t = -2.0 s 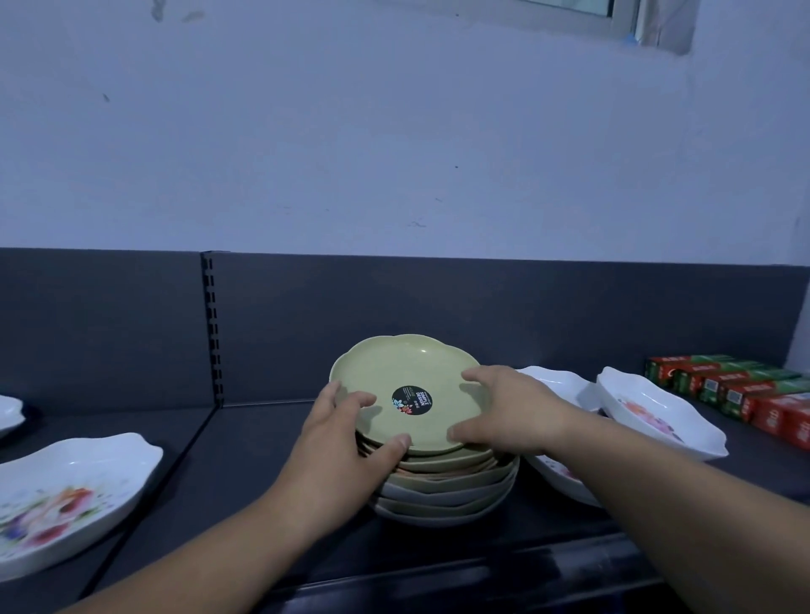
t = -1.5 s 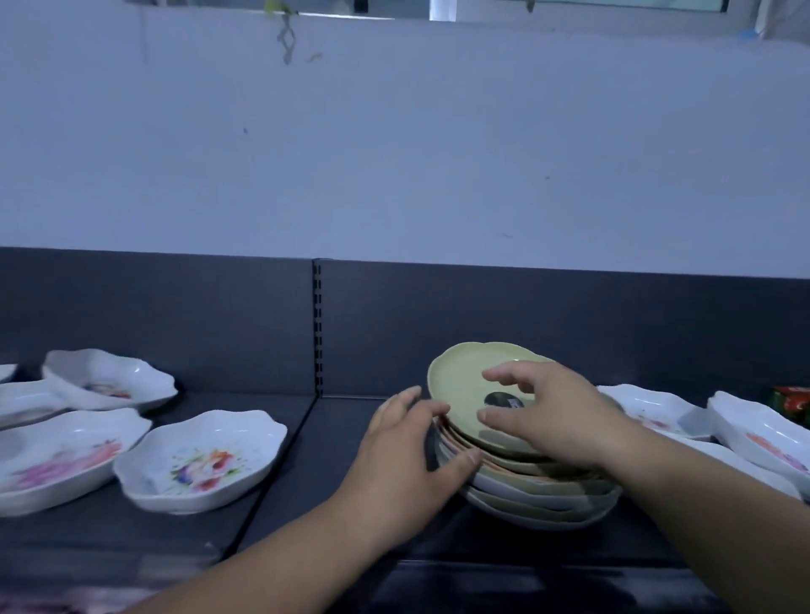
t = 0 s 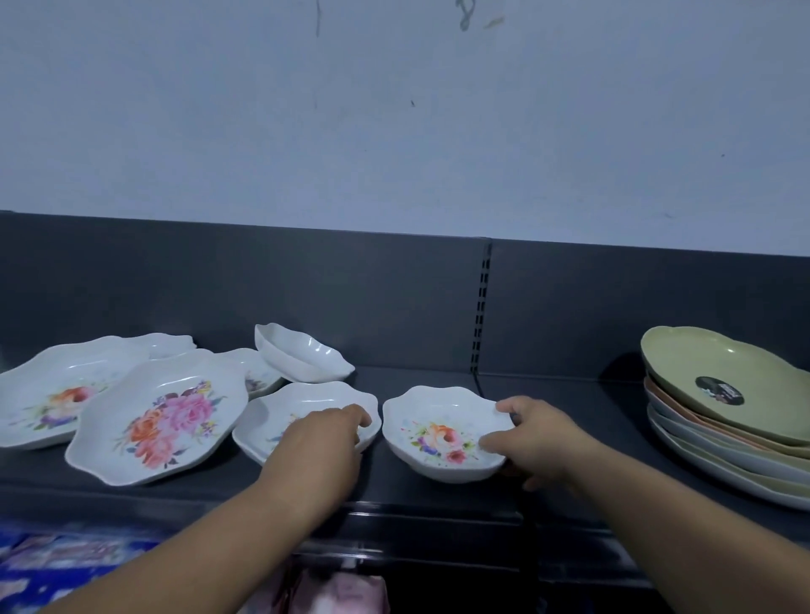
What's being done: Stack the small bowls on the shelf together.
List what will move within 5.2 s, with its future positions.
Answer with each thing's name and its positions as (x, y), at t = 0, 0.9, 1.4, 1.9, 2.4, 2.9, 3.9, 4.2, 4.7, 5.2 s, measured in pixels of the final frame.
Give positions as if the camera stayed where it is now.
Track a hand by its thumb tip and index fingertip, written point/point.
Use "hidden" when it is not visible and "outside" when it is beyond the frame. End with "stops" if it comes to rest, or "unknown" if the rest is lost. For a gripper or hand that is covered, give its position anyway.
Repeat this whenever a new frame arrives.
white scalloped bowl with multicolour flowers: (447, 433) (483, 454) (483, 454) (483, 454) (483, 454) (458, 422) (468, 422) stops
white scalloped bowl with pink roses: (304, 420) (422, 379) (457, 404) (462, 404) (461, 404) (455, 384) (462, 408) stops
white scalloped bowl with multicolour flowers: (301, 353) (301, 353) (301, 353) (301, 353) (301, 353) (301, 353) (303, 354) (303, 348) (376, 321) (460, 356)
left hand: (353, 433)/(371, 405) (431, 417)/(451, 404) (424, 407)/(403, 374) (435, 423)/(408, 383) (435, 417)/(408, 378) (425, 389)/(404, 361) (270, 342)/(269, 318) (275, 332)/(269, 308) (354, 331)/(340, 291) (412, 378)/(414, 335)
right hand: (485, 441)/(495, 402) (469, 382)/(460, 381) (514, 397)/(493, 387) (521, 402)/(497, 392) (507, 401)/(501, 395) (497, 379)/(507, 369) (328, 382)/(314, 386) (331, 368)/(328, 377) (399, 365)/(395, 364) (514, 344)/(489, 332)

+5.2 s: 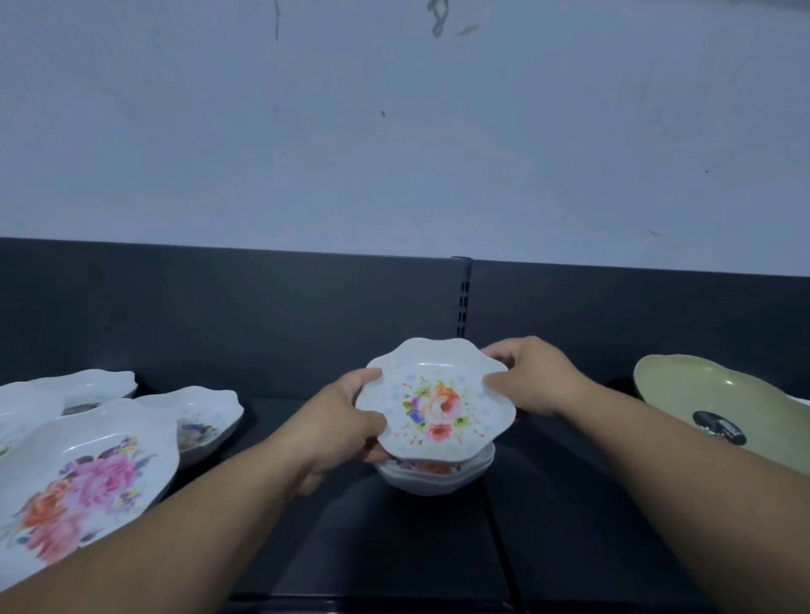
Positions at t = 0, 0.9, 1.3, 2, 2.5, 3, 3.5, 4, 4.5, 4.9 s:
white scalloped bowl with multicolour flowers: (435, 399) (448, 418) (446, 409) (433, 443) stops
white scalloped bowl with pink roses: (73, 487) (73, 487) (73, 487) (73, 487) (73, 487) (78, 485) (303, 387) (431, 402) (443, 409) (434, 427)
left hand: (380, 429)/(383, 374) (440, 443)/(397, 393) (432, 429)/(397, 385) (384, 413)/(367, 373) (108, 408)/(108, 362) (66, 444)/(75, 396) (263, 374)/(244, 336) (402, 404)/(377, 364) (404, 387)/(386, 368) (395, 390)/(379, 375)
right hand: (496, 383)/(468, 370) (512, 400)/(481, 376) (492, 383)/(480, 365) (441, 361)/(451, 341) (182, 407)/(221, 389) (196, 449)/(173, 430) (390, 394)/(372, 375) (494, 397)/(475, 397) (504, 405)/(492, 412) (491, 395)/(493, 371)

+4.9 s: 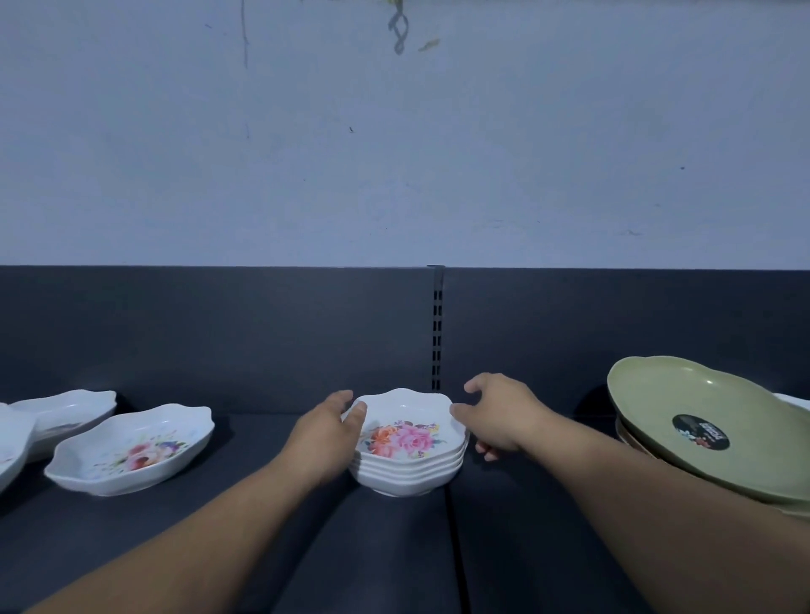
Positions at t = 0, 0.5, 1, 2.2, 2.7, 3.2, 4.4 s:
white scalloped bowl with multicolour flowers: (406, 487) (406, 487) (406, 487) (406, 487) (406, 487) (406, 487) (281, 468)
white scalloped bowl with pink roses: (406, 477) (406, 477) (406, 477) (406, 477) (406, 477) (406, 477) (281, 461)
white scalloped bowl with multicolour flowers: (406, 468) (406, 468) (406, 468) (406, 468) (406, 468) (406, 468) (280, 454)
white scalloped bowl with pink roses: (406, 428) (406, 428) (406, 428) (406, 428) (406, 428) (406, 428) (282, 445)
white scalloped bowl with multicolour flowers: (130, 449) (130, 449) (130, 449) (172, 419) (326, 369) (401, 397) (280, 393)
left hand: (361, 400)/(349, 386) (254, 400)/(245, 372) outside (73, 435)/(83, 385) (277, 393)/(266, 354) (400, 442)/(366, 394) (248, 404)/(250, 377)
right hand: (459, 403)/(465, 378) (341, 373)/(356, 359) (119, 433)/(167, 407) (215, 440)/(238, 395) (357, 377)/(378, 342) (418, 416)/(428, 377) (293, 420)/(330, 381)

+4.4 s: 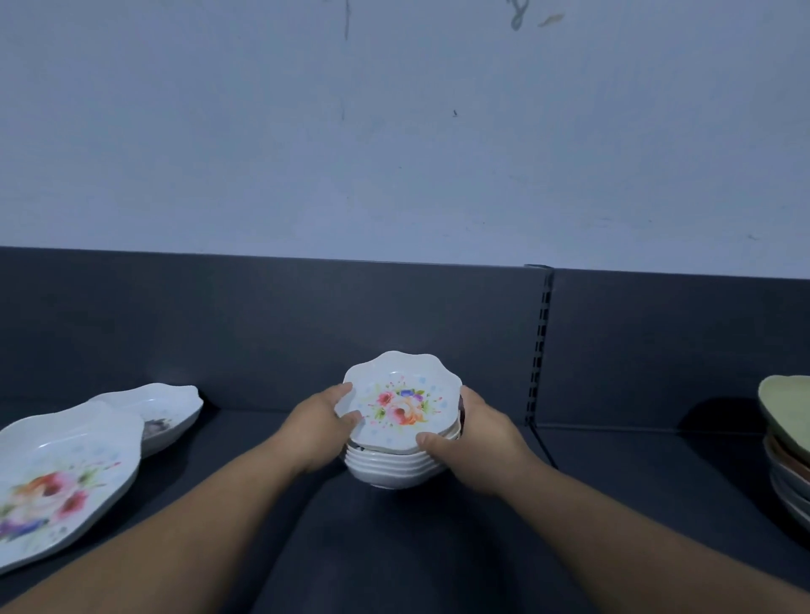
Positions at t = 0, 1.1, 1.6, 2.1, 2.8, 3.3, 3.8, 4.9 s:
white scalloped bowl with multicolour flowers: (400, 401) (398, 440) stops
white scalloped bowl with multicolour flowers: (57, 485) (57, 485) (101, 478) (256, 384) (393, 388) (389, 398) (392, 408) (397, 429)
white scalloped bowl with multicolour flowers: (154, 415) (154, 415) (154, 415) (154, 415) (154, 415) (154, 415) (154, 415) (117, 437)
left hand: (358, 410)/(350, 379) outside (11, 460)/(8, 408) (192, 388)/(168, 332) (387, 425)/(342, 358) (378, 406)/(339, 375) (367, 399)/(334, 368) (60, 441)/(42, 468)
right hand: (420, 433)/(445, 389) (81, 471)/(159, 401) (64, 514)/(128, 425) (300, 421)/(313, 352) (444, 383)/(436, 330) (434, 388)/(422, 344) (404, 373)/(412, 327) (134, 441)/(185, 399)

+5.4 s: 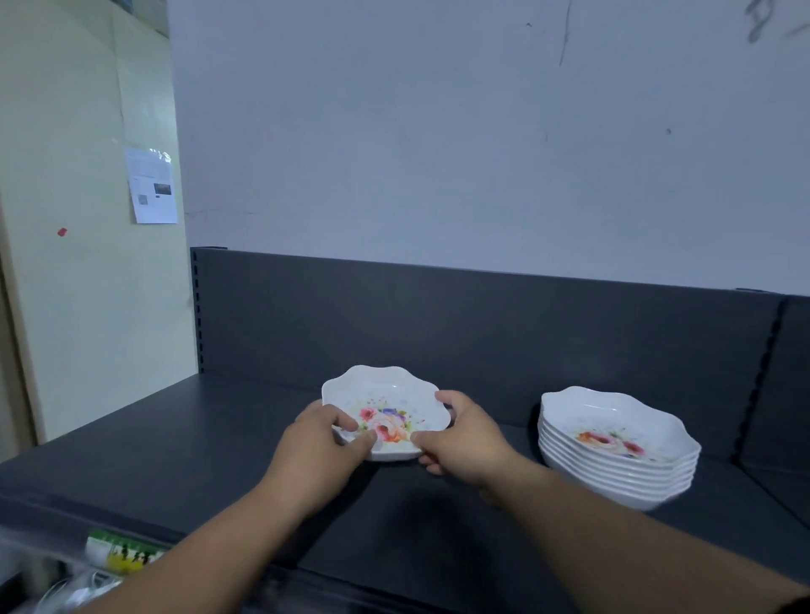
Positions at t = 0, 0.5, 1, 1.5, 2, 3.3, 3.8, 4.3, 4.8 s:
white scalloped bowl with multicolour flowers: (385, 411) (571, 386) (621, 421) (627, 420) (638, 425) hidden hidden hidden hidden
left hand: (374, 427)/(355, 426) (581, 394)/(556, 384) (629, 412)/(582, 395) (616, 395)/(558, 370) (626, 400)/(575, 379) unknown
right hand: (413, 439)/(434, 393) (602, 396)/(615, 368) (669, 410)/(661, 422) (684, 457)/(677, 457) (697, 454)/(690, 429) unknown

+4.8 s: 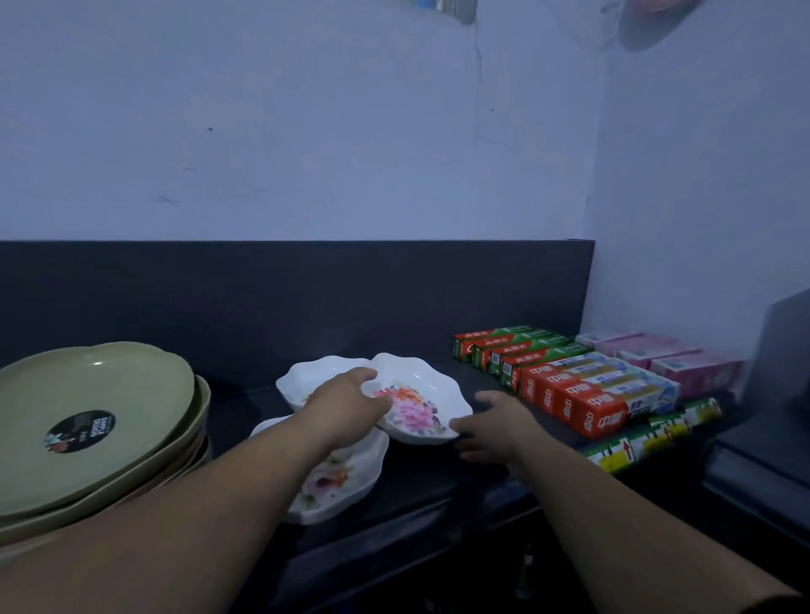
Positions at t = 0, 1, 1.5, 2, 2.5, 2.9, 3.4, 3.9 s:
white scalloped bowl with pink roses: (415, 399) outside hidden hidden outside outside outside outside
left hand: (391, 393)/(375, 365) outside unknown
right hand: (451, 428)/(474, 397) outside/(27, 307) outside outside outside outside outside outside

